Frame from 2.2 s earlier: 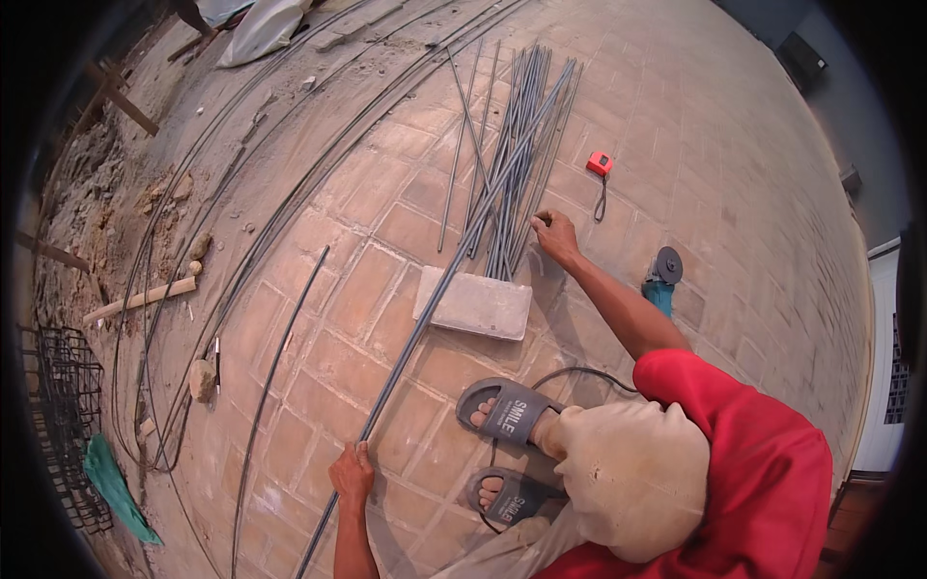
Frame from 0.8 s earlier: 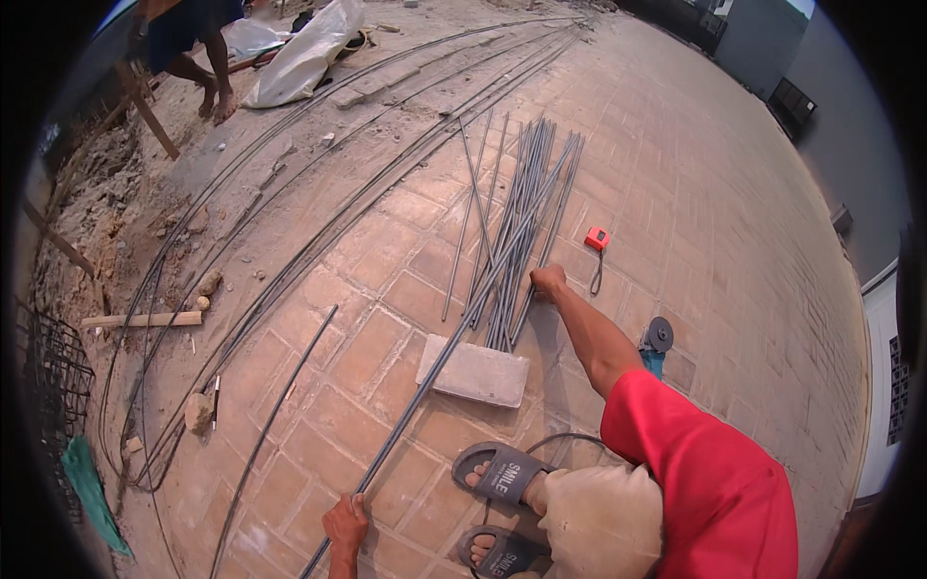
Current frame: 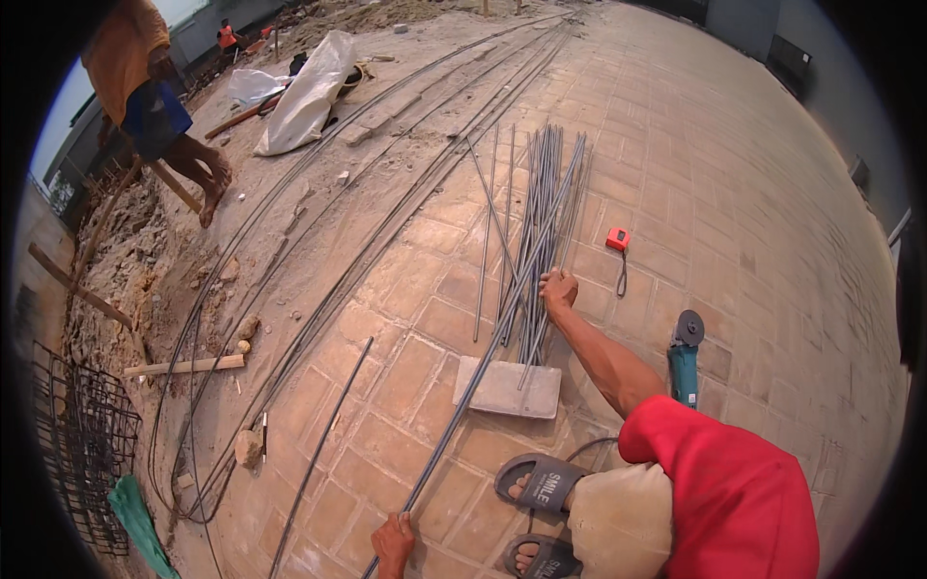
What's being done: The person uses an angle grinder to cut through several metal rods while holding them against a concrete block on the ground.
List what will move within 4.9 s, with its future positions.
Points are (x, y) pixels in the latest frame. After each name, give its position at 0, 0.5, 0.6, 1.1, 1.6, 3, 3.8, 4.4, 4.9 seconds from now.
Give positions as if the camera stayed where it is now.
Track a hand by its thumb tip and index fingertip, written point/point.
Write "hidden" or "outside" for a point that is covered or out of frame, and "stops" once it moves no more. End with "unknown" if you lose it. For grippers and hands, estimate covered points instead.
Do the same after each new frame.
long bent steel rods: (432, 463) (430, 463) (431, 462) (436, 461) (439, 461) (442, 462) (445, 463) (461, 454) (439, 464)
short straight steel rod: (556, 261) (542, 265) (541, 265) (538, 267) (536, 269) (535, 273) (534, 289) (541, 273) (534, 242)
right hand: (551, 266)/(548, 274) (533, 272)/(532, 280) (530, 274)/(524, 281) (526, 280)/(520, 284) (526, 277)/(522, 286) (528, 280)/(523, 289) (535, 260)/(531, 271) (541, 239)/(537, 253) (523, 224)/(523, 231)

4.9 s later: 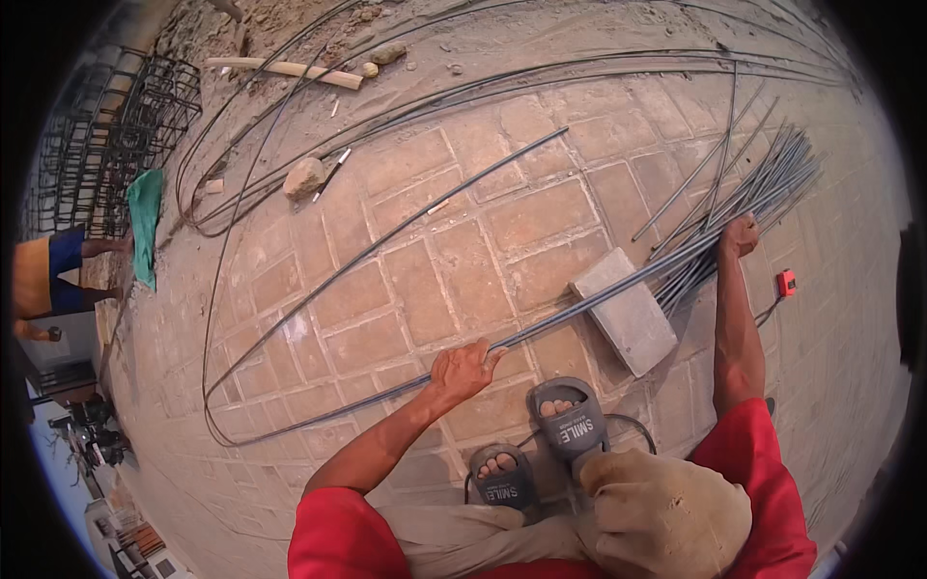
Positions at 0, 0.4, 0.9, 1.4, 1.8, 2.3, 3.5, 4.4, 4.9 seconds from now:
long bent steel rods: (514, 339) (441, 381) (461, 359) (515, 344) (500, 340) (499, 361) (480, 371) (486, 360) (483, 362)
teal angle grinder: (728, 450) (728, 450) (728, 450) (728, 450) (724, 455) (742, 457) (713, 418) (706, 359) (703, 356)
short straight steel rod: (729, 229) (744, 245) (764, 268) stops
left hand: (505, 354)/(483, 355) (533, 349)/(514, 351) (508, 344)/(487, 344) (503, 350)/(478, 346) (487, 356)/(466, 344) (502, 361)/(484, 327) (668, 452)/(669, 426) (576, 324)/(551, 322) (575, 325)/(550, 322)
right hand: (737, 207)/(730, 211) (742, 241)/(743, 241) (728, 323)/(739, 309) (706, 460)/(719, 462) (700, 441)/(707, 443) (716, 446)/(722, 432) (700, 384)/(702, 368) (688, 353)/(706, 322) (684, 353)/(702, 317)

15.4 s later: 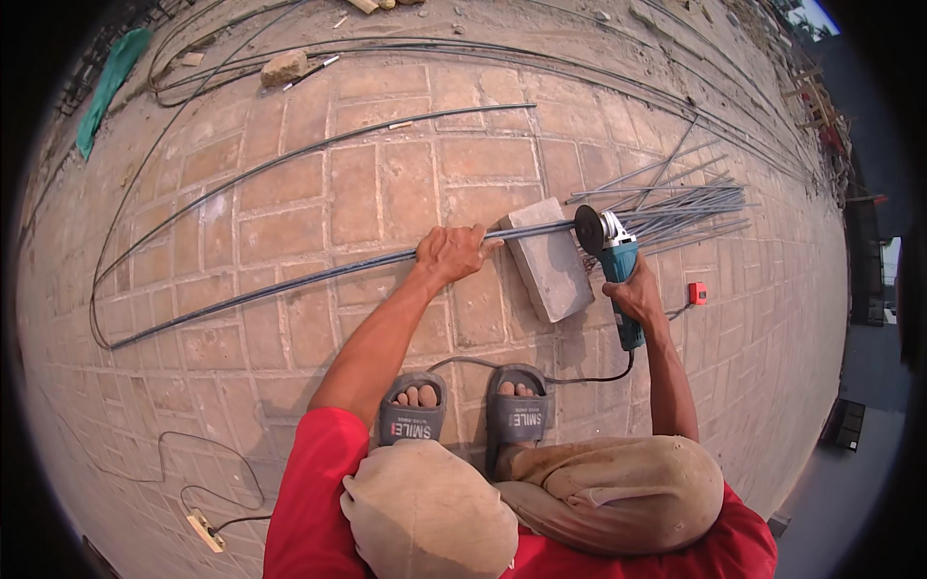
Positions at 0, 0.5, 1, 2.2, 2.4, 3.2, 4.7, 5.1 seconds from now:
long bent steel rods: (381, 261) (383, 260) (379, 261) (378, 263) (387, 256) (345, 253) (374, 263) (375, 265)
teal angle grinder: (620, 269) (620, 269) (618, 264) (614, 268) (626, 263) (629, 248) (618, 264) (632, 275)
left hand: (497, 243)/(471, 242) (498, 243)/(472, 241) (497, 244)/(471, 241) (495, 246)/(471, 244) (504, 242)/(479, 238) (513, 239)/(489, 233) (496, 244)/(471, 242) (502, 247)/(477, 243)
right hand: (611, 285)/(626, 257) (610, 285)/(626, 257) (609, 281)/(624, 253) (607, 283)/(621, 253) (614, 279)/(627, 250) (622, 263)/(628, 234) (607, 277)/(623, 247) (620, 289)/(629, 271)

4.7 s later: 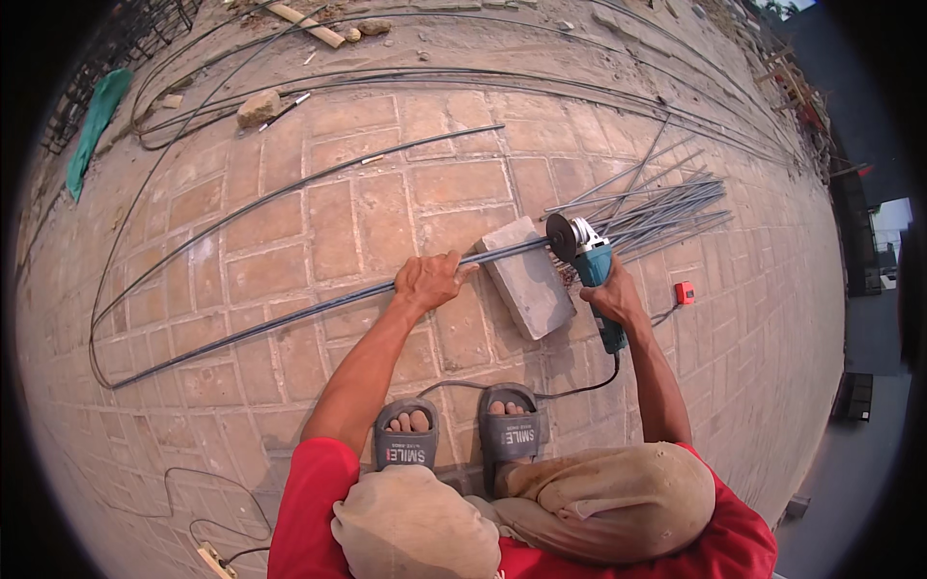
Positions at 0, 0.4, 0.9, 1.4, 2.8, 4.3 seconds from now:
long bent steel rods: (359, 295) (360, 297) (334, 299) (309, 299) (309, 299) hidden
teal angle grinder: (595, 275) (610, 285) (614, 333) (620, 333) (610, 355) (612, 365)
left hand: (472, 269)/(448, 268) (478, 271)/(454, 269) (460, 280)/(440, 265) (560, 380)/(544, 343) (552, 397)/(542, 388) unknown
right hand: (585, 290)/(599, 258) (600, 300)/(608, 281) (604, 345)/(606, 333) (620, 332)/(606, 328) (610, 342)/(597, 342) (608, 363)/(600, 360)

